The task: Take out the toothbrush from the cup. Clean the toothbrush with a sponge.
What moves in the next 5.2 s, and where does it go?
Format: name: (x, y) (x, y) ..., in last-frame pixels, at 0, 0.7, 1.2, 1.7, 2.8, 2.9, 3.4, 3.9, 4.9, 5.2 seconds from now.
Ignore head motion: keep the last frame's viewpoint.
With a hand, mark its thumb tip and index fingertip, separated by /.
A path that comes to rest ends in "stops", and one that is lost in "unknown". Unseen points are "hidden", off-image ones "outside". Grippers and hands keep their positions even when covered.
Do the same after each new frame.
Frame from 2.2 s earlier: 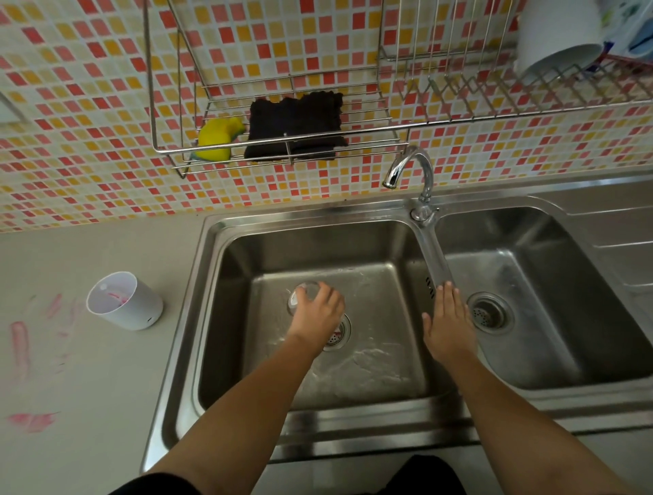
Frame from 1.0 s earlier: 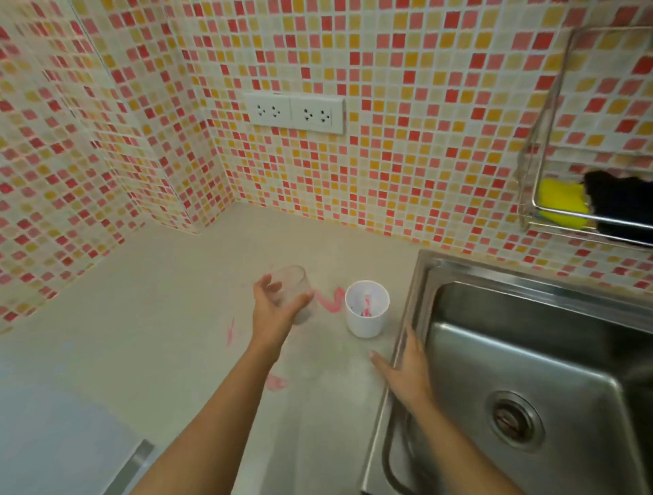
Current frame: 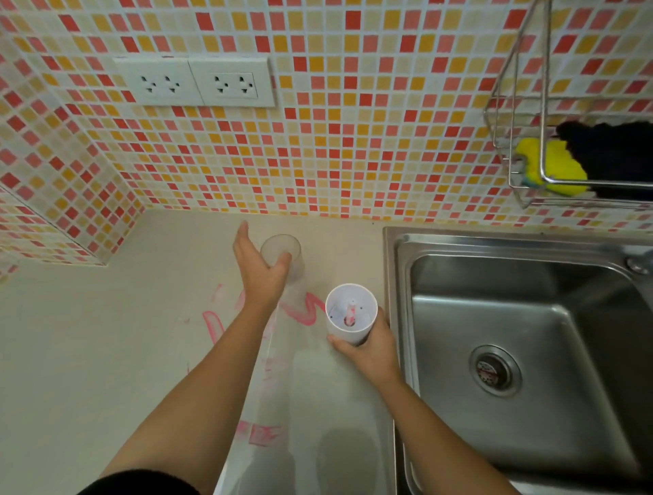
small white and pink toothbrush: (350, 313) (352, 313) (352, 317) (354, 295) (558, 315) (555, 315) (547, 328) (601, 355) (637, 372) (635, 383)
yellow and green sponge: (551, 166) (551, 166) (551, 166) (551, 166) (551, 166) (547, 169) (560, 141) outside (604, 378) (608, 391)
left hand: (288, 252)/(256, 224) (354, 304)/(352, 298) (354, 304)/(355, 294) (345, 272)/(337, 280) (529, 305)/(539, 318) (528, 306)/(538, 319) (523, 323)/(533, 335) (575, 345)/(583, 366) (628, 354)/(643, 372) (627, 370)/(642, 378)
right hand: (329, 339)/(358, 303) (332, 338)/(359, 302) (332, 340)/(360, 303) (330, 349)/(357, 304) (605, 142)/(597, 118) (561, 171)/(542, 143) (589, 148)/(558, 113) outside (619, 376)/(606, 361) (625, 388)/(609, 372)

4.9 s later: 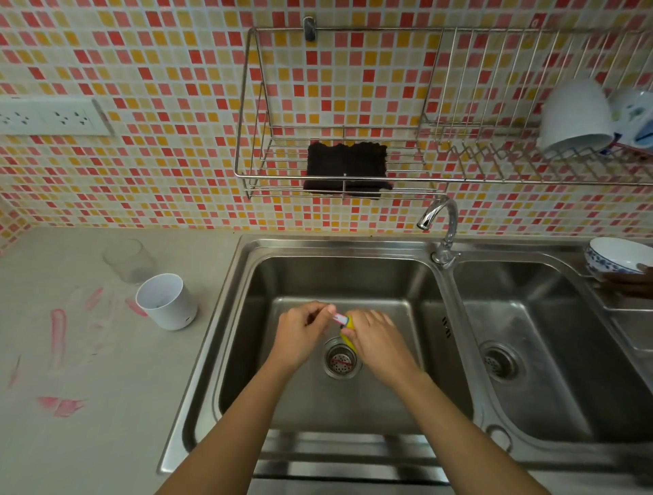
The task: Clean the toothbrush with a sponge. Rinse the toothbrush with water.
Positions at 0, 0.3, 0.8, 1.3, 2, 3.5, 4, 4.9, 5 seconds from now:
small white and pink toothbrush: (340, 318) (342, 328) (339, 328) (340, 323) (341, 323) (389, 307) (379, 301) (407, 282) (405, 282)
yellow and green sponge: (350, 335) (352, 344) (349, 337) (354, 336) (351, 332) (438, 293) (422, 295) (419, 299) (414, 299)
left hand: (334, 305)/(339, 317) (336, 318)/(342, 322) (337, 311)/(331, 336) (329, 307)/(334, 323) (331, 308)/(337, 322) (369, 290)/(374, 301) (363, 283)/(364, 294) (406, 270)/(404, 277) (407, 273)/(406, 282)
right hand: (343, 327)/(347, 319) (345, 335)/(348, 327) (344, 339)/(350, 336) (361, 344)/(358, 313) (352, 368)/(355, 314) (427, 292)/(430, 295) (423, 298)/(418, 291) (405, 292)/(408, 292) (403, 291)/(405, 293)

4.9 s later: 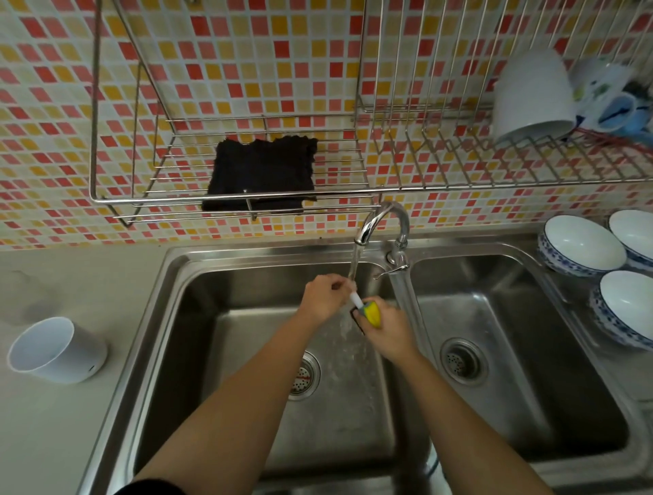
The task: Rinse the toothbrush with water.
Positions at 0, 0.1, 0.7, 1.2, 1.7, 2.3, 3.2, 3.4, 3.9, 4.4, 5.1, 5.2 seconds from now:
small white and pink toothbrush: (355, 298) (352, 298) (341, 277) (343, 289) (353, 286) (344, 297) (351, 295) (353, 294) (346, 292) (348, 284) (331, 293) (329, 296)
yellow and green sponge: (369, 314) (364, 315) (363, 305) (362, 300) (367, 302) (351, 289) (363, 294) (367, 285) (358, 281) (360, 300) (381, 289) (383, 288)
left hand: (353, 284)/(352, 291) (354, 288)/(353, 297) (344, 277)/(346, 285) (342, 297)/(341, 289) (349, 297)/(349, 282) (345, 297)/(350, 309) (343, 295)/(352, 295) (344, 293)/(356, 293) (341, 291)/(350, 291) (348, 292)/(352, 293) (331, 297)/(337, 294) (328, 299)/(331, 296)
right hand: (352, 310)/(356, 309) (350, 310)/(353, 311) (358, 297)/(362, 283) (355, 299)/(353, 281) (356, 292)/(352, 279) (359, 317)/(355, 268) (381, 331)/(357, 287) (381, 322)/(364, 278) (376, 318)/(354, 272) (358, 307)/(354, 282) (392, 292)/(373, 265) (386, 288)/(375, 273)

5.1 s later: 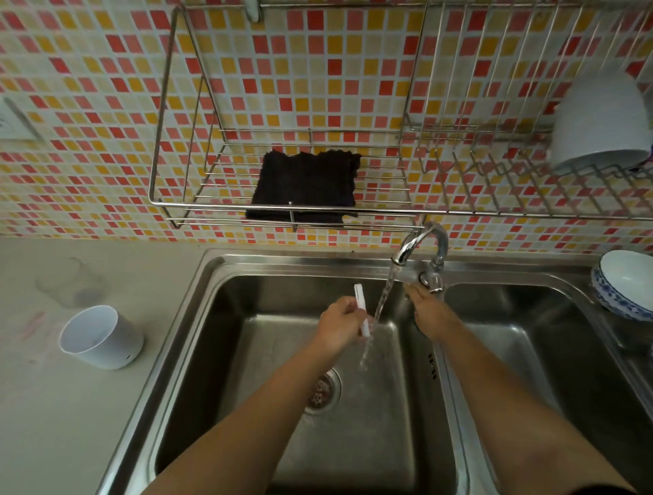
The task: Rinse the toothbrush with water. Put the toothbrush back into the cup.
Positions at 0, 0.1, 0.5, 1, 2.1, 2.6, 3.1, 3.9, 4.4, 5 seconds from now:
small white and pink toothbrush: (361, 309) (357, 311) (355, 321) (320, 338) (168, 388) (132, 389) (79, 391) outside outside outside
yellow and green sponge: (412, 311) (414, 310) (425, 305) (449, 311) hidden (204, 155) (220, 182) (233, 190) stops
left hand: (360, 313)/(367, 312) (357, 315)/(361, 313) (362, 324)/(361, 319) (335, 324)/(335, 320) (247, 341)/(244, 337) (240, 336)/(238, 333) (216, 335)/(217, 329) (72, 381)/(65, 362) (35, 299)/(31, 285) (90, 314)/(96, 300)
right hand: (422, 314)/(405, 284) (416, 309)/(406, 292) (423, 291)/(427, 292) (461, 298)/(452, 302) (306, 289)/(306, 319) (199, 165)/(190, 107) (214, 188)/(227, 176) (169, 320)/(159, 305) (68, 369)/(133, 313) (68, 365)/(107, 315)

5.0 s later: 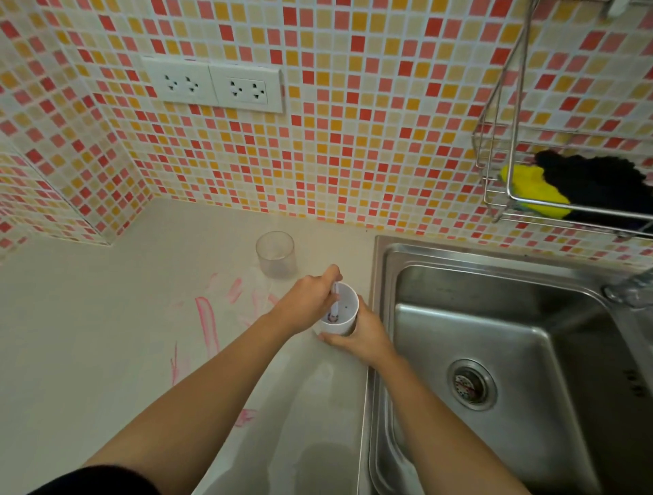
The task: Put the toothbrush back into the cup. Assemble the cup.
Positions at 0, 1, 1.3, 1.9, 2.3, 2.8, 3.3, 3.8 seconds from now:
clear plastic cup: (276, 253) (276, 253) (276, 253) (276, 253) (276, 253) (271, 287) (306, 344) (316, 346)
white cup: (340, 309) (339, 309) (338, 309) (335, 308) (335, 309) (339, 308) (364, 308) (365, 318)
left hand: (338, 291)/(336, 277) (340, 298)/(344, 289) (337, 297)/(342, 290) (311, 279)/(306, 260) (294, 265)/(248, 242) (289, 295)/(256, 274) (325, 368)/(297, 325) (328, 378)/(305, 328)
right hand: (319, 335)/(337, 292) (321, 337)/(336, 295) (322, 337)/(336, 296) (322, 339)/(338, 296) (323, 341)/(338, 299) (322, 340)/(340, 301) (346, 337)/(371, 295) (344, 349)/(371, 305)

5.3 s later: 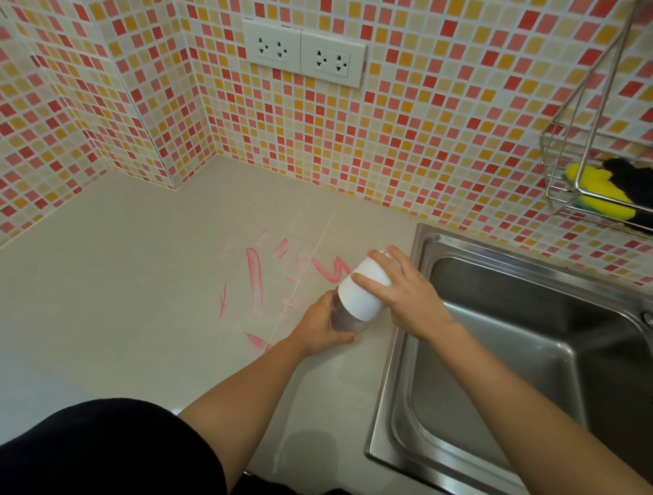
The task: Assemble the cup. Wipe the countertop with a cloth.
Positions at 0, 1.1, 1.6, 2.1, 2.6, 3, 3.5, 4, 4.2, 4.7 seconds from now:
white cup: (366, 288) (353, 301) (353, 304) (360, 304) (363, 304) (363, 304) hidden hidden hidden hidden
black cloth: (633, 188) (633, 188) (633, 188) (633, 188) (633, 188) (633, 188) (633, 188) (639, 197) (652, 192) outside
left hand: (358, 337)/(343, 291) (350, 341)/(340, 294) (349, 341)/(345, 299) (356, 338)/(343, 297) (315, 301)/(324, 267) (533, 251)/(553, 212) outside outside/(647, 212) outside outside
right hand: (398, 305)/(360, 277) (357, 325)/(348, 263) (343, 328)/(359, 268) (344, 332)/(367, 282) (376, 328)/(397, 283) (626, 308)/(621, 278) outside outside outside outside

